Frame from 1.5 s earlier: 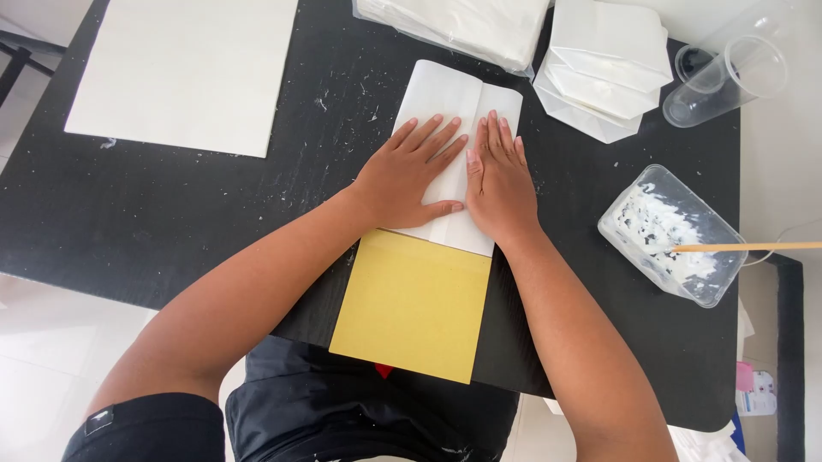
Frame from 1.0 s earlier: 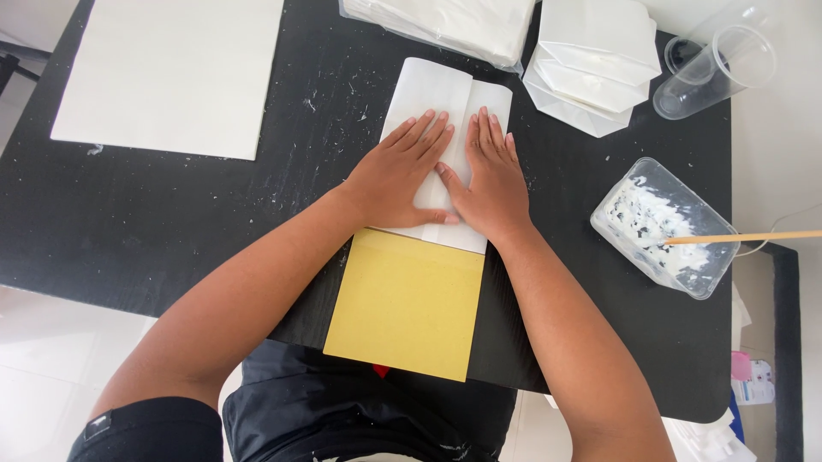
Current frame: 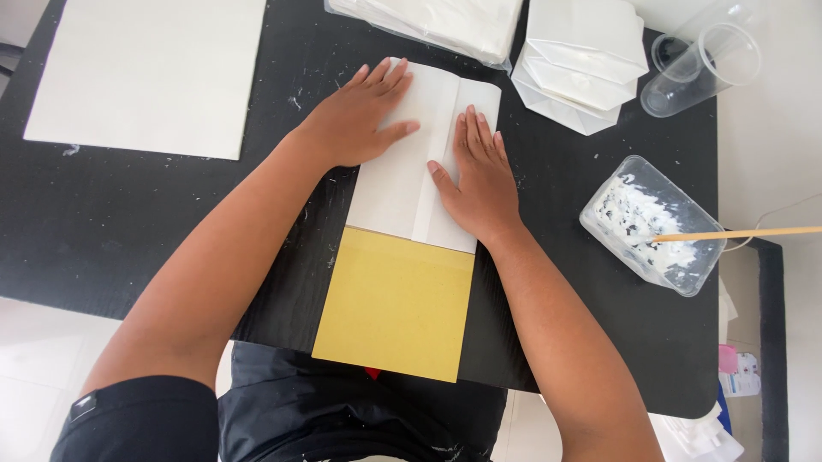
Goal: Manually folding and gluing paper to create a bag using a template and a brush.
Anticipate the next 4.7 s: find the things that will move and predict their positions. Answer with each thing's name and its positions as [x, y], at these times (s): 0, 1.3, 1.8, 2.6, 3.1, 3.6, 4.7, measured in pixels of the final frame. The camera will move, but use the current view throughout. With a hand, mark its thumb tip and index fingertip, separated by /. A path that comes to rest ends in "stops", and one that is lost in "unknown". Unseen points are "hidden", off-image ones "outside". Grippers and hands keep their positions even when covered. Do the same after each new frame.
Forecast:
white paper sheet with folds: [426, 155] [428, 157] [424, 156] [427, 157] [472, 175] [483, 186] [484, 193]
yellow cardboard template: [401, 284] [402, 288] [402, 284] [402, 286] [454, 299] [466, 306] [468, 311]
left hand: [413, 124]/[409, 74] [396, 272]/[373, 208] [427, 100]/[404, 62] [373, 398]/[355, 275] [402, 395]/[407, 296] [415, 407]/[418, 317] [435, 280]/[423, 207]
right hand: [434, 162]/[461, 114] [431, 163]/[457, 121] [435, 163]/[461, 116] [436, 162]/[460, 115] [485, 178]/[516, 138] [498, 195]/[516, 155] [486, 196]/[513, 169]

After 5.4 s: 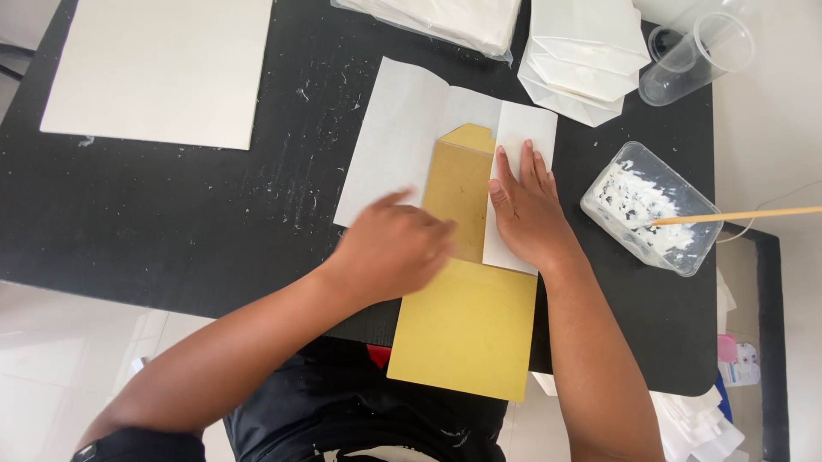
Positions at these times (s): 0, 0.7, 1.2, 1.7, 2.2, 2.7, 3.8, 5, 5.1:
yellow cardboard template: [465, 285] [475, 274] stops
long wooden glue brush: [738, 214] [738, 214] [748, 210] [756, 208] [799, 229] [793, 214] stops
left hand: [445, 249]/[449, 231] [480, 259]/[499, 235] [480, 266]/[497, 230] stops
right hand: [491, 179]/[501, 152] [510, 163]/[517, 149] [777, 170]/[733, 174] [767, 195]/[746, 202] [816, 223]/[802, 220] [793, 205]/[774, 203] [809, 210]/[792, 208] [810, 196]/[793, 201] [815, 202]/[797, 204]

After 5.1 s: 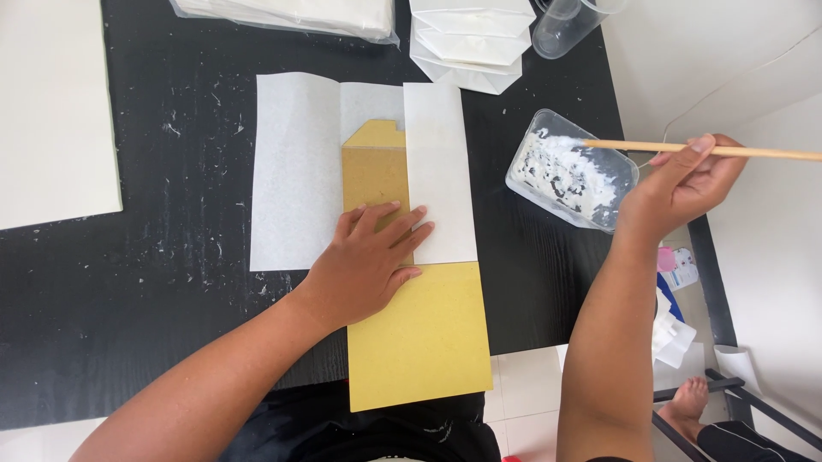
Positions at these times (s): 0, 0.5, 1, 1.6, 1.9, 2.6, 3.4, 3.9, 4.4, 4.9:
long wooden glue brush: [696, 149] [689, 141] [685, 148] [673, 141] [675, 146] [458, 139] [377, 204] [372, 198] [371, 186] [362, 193]
left hand: [419, 270]/[426, 228] [423, 273]/[425, 220] [420, 273]/[415, 226] [416, 275]/[426, 220] [416, 275]/[424, 219] [425, 269]/[427, 218] [415, 271]/[410, 232] [418, 271]/[415, 229] [416, 272]/[412, 231] [416, 270]/[410, 234]
right hand: [708, 141]/[694, 144] [683, 138]/[664, 139] [725, 145]/[701, 149] [674, 137]/[661, 139] [690, 142]/[674, 142] [452, 136]/[458, 137] [351, 207]/[354, 204] [365, 199]/[368, 201] [361, 185]/[364, 189] [359, 189]/[360, 194]

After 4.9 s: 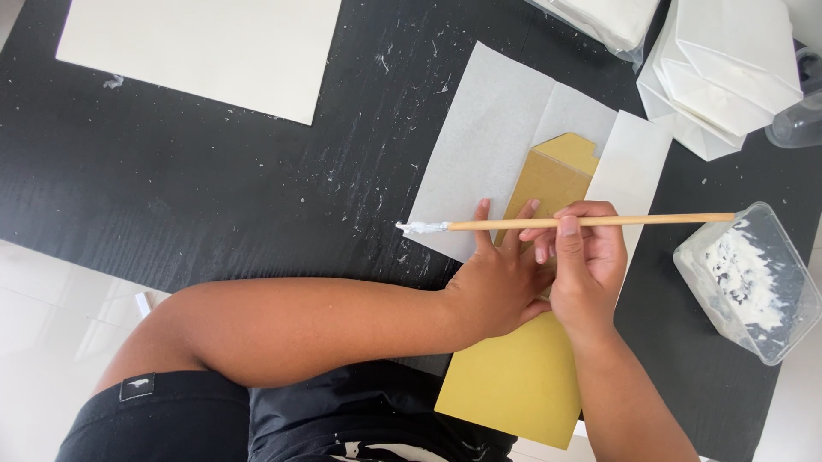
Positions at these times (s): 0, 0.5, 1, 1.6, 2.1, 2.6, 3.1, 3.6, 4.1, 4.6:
long wooden glue brush: [568, 222] [568, 219] [559, 227] [570, 217] [567, 213] [554, 209] [567, 206] [561, 197] [593, 203] [567, 202]
right hand: [570, 217]/[561, 220] [572, 213]/[563, 217] [562, 223]/[555, 224] [575, 213]/[567, 213] [573, 211]/[564, 210] [571, 204]/[558, 205] [603, 199]/[583, 204] [572, 188]/[565, 193] [600, 197]/[594, 194] [575, 197]/[565, 198]

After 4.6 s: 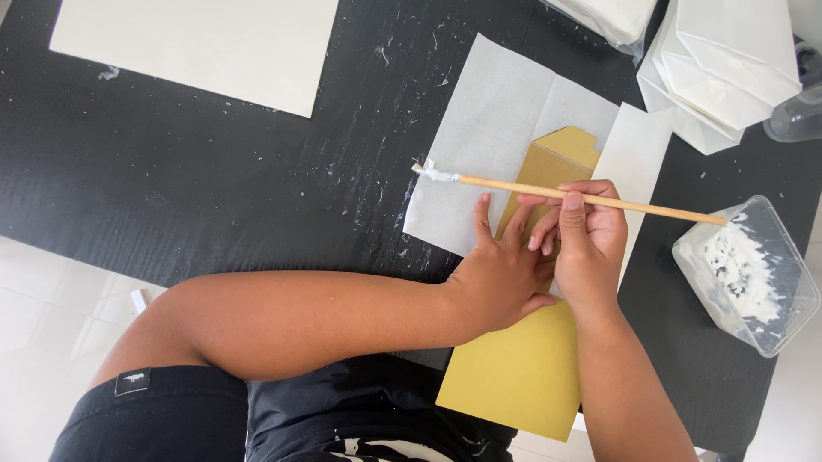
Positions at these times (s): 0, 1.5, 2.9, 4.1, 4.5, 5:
long wooden glue brush: [569, 195] [587, 210] [570, 255] [590, 179] [631, 154] [615, 141]
left hand: [549, 301]/[555, 261] [555, 303]/[565, 259] [552, 298]/[552, 251] [553, 305]/[568, 262] [556, 305]/[581, 255] [555, 302]/[580, 253]
right hand: [578, 190]/[568, 191] [581, 209]/[562, 210] [530, 239]/[528, 223] [630, 174]/[612, 175] [630, 142]/[625, 154] [593, 132]/[597, 139]

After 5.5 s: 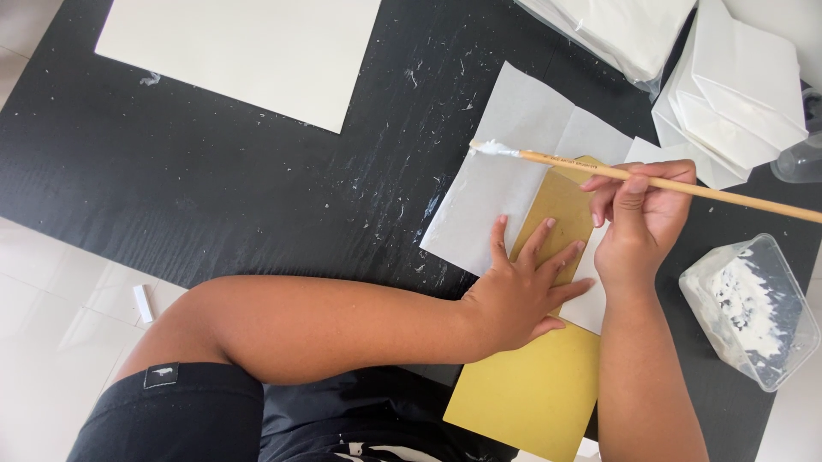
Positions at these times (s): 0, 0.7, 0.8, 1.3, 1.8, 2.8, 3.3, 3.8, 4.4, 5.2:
long wooden glue brush: [646, 181] [651, 186] [652, 187] [631, 205] [649, 194] [630, 168] [640, 177] [631, 172] [642, 165] [621, 162]
right hand: [637, 171]/[639, 181] [647, 178]/[648, 189] [641, 178]/[640, 186] [596, 200]/[604, 199] [651, 185]/[651, 197] [609, 160]/[608, 165] [629, 169]/[634, 179] [609, 161]/[612, 166] [631, 156]/[634, 162] [625, 158]/[624, 165]

